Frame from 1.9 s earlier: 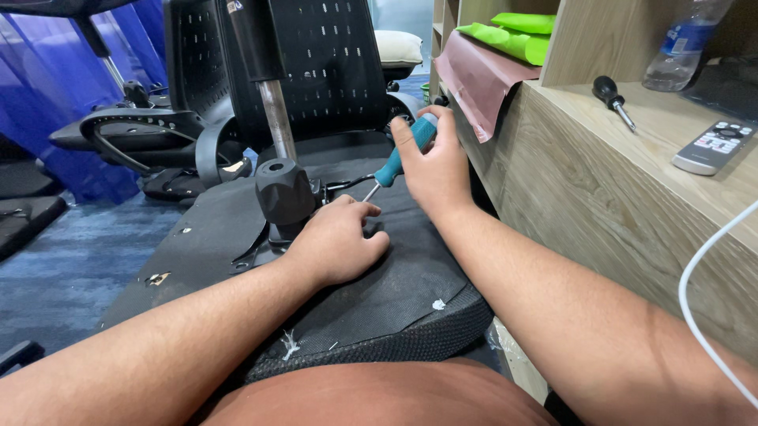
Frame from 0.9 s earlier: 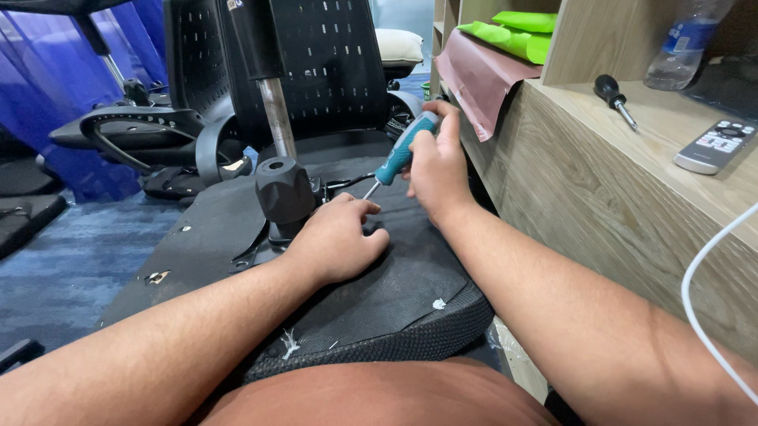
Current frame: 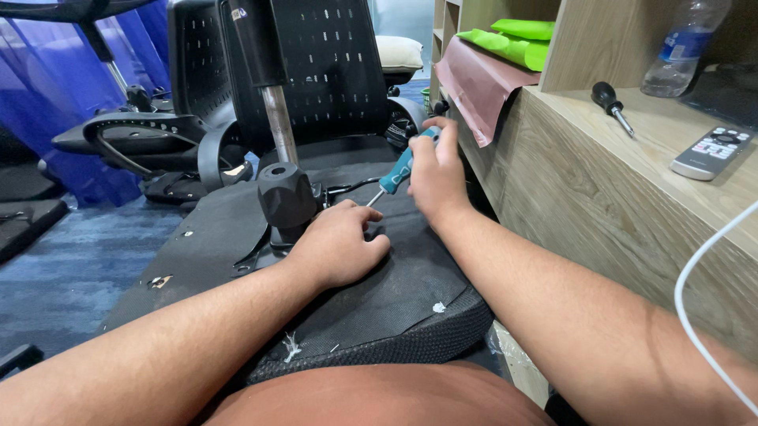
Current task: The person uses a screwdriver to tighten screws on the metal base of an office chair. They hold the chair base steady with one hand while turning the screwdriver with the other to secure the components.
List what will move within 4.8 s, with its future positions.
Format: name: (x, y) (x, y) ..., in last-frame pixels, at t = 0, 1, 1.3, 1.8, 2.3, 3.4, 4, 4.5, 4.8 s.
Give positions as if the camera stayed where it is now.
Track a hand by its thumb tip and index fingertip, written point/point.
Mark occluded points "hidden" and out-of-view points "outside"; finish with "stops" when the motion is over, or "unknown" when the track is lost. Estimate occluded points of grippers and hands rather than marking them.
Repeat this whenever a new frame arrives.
right hand: (420, 138)/(427, 129) (406, 131)/(421, 127) (423, 135)/(423, 134) (416, 129)/(426, 126) (416, 135)/(430, 124) (416, 127)/(425, 131) (418, 134)/(425, 119) (416, 137)/(423, 121) (409, 137)/(421, 113)

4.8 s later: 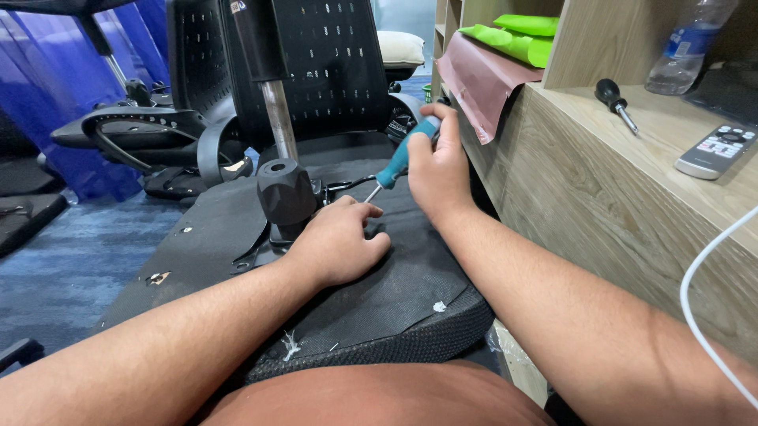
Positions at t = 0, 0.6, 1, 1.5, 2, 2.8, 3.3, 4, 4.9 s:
right hand: (409, 134)/(422, 111) (416, 132)/(427, 114) (421, 136)/(423, 121) (416, 132)/(422, 125) (414, 127)/(421, 123) (413, 137)/(420, 120) (410, 135)/(423, 127) (423, 135)/(428, 123) (407, 131)/(424, 120)

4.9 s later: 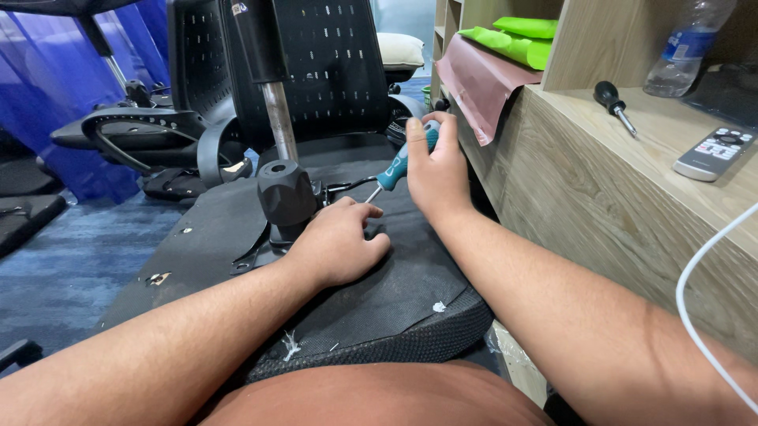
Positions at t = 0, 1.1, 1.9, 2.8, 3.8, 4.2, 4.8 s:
right hand: (410, 130)/(426, 120) (423, 141)/(431, 122) (418, 129)/(427, 124) (418, 133)/(431, 121) (421, 137)/(424, 125) (425, 140)/(425, 125) (411, 125)/(423, 120)

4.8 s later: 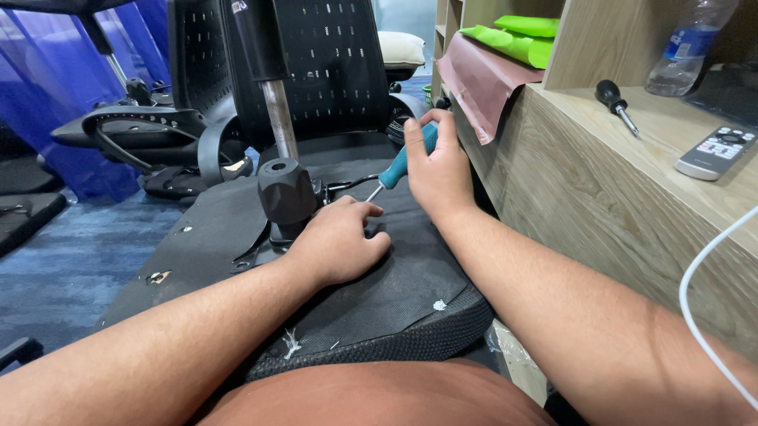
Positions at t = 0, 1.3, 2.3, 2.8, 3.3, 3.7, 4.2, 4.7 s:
right hand: (410, 125)/(423, 120) (406, 125)/(424, 112) (431, 128)/(426, 116) (425, 136)/(423, 125) (412, 140)/(425, 121) (409, 145)/(425, 117) (400, 142)/(429, 120) (387, 146)/(432, 106)

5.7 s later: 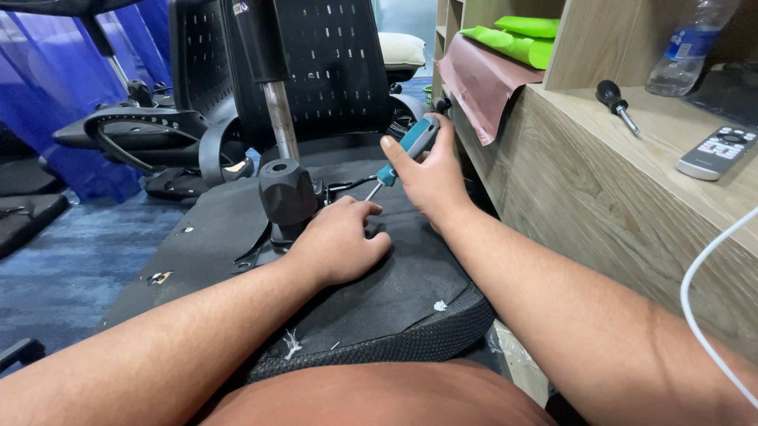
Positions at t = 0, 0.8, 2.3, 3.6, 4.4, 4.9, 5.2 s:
teal-handled screwdriver: (396, 163) (395, 166) (358, 151) (200, 182) (180, 206) stops
left hand: (382, 239)/(376, 211) (383, 239)/(376, 212) (360, 171)/(352, 124) (216, 175)/(205, 169) (161, 161)/(121, 174) (160, 175)/(158, 192) (136, 178)/(151, 182)
right hand: (387, 143)/(427, 109) (407, 127)/(422, 115) (360, 154)/(384, 87) (338, 244)/(324, 218) (336, 244)/(321, 207) (335, 243)/(324, 217) (335, 243)/(325, 217)

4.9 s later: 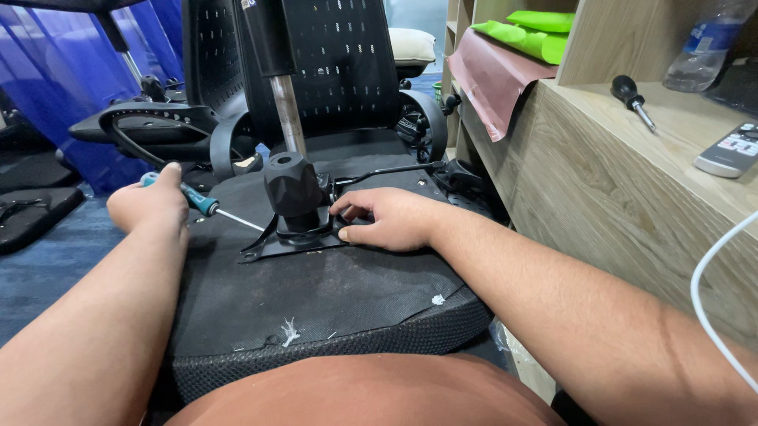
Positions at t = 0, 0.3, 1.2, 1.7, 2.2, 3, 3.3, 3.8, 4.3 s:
left hand: (175, 170)/(173, 186) (151, 172)/(166, 177) (174, 156)/(163, 167) (161, 154)/(163, 162) (150, 152)/(163, 159) (129, 175)/(155, 169) (142, 154)/(156, 171) (148, 159)/(164, 167) (170, 169)/(173, 178)
right hand: (344, 239)/(333, 213) (344, 239)/(334, 213) (342, 242)/(348, 234) (341, 239)/(342, 215) stops

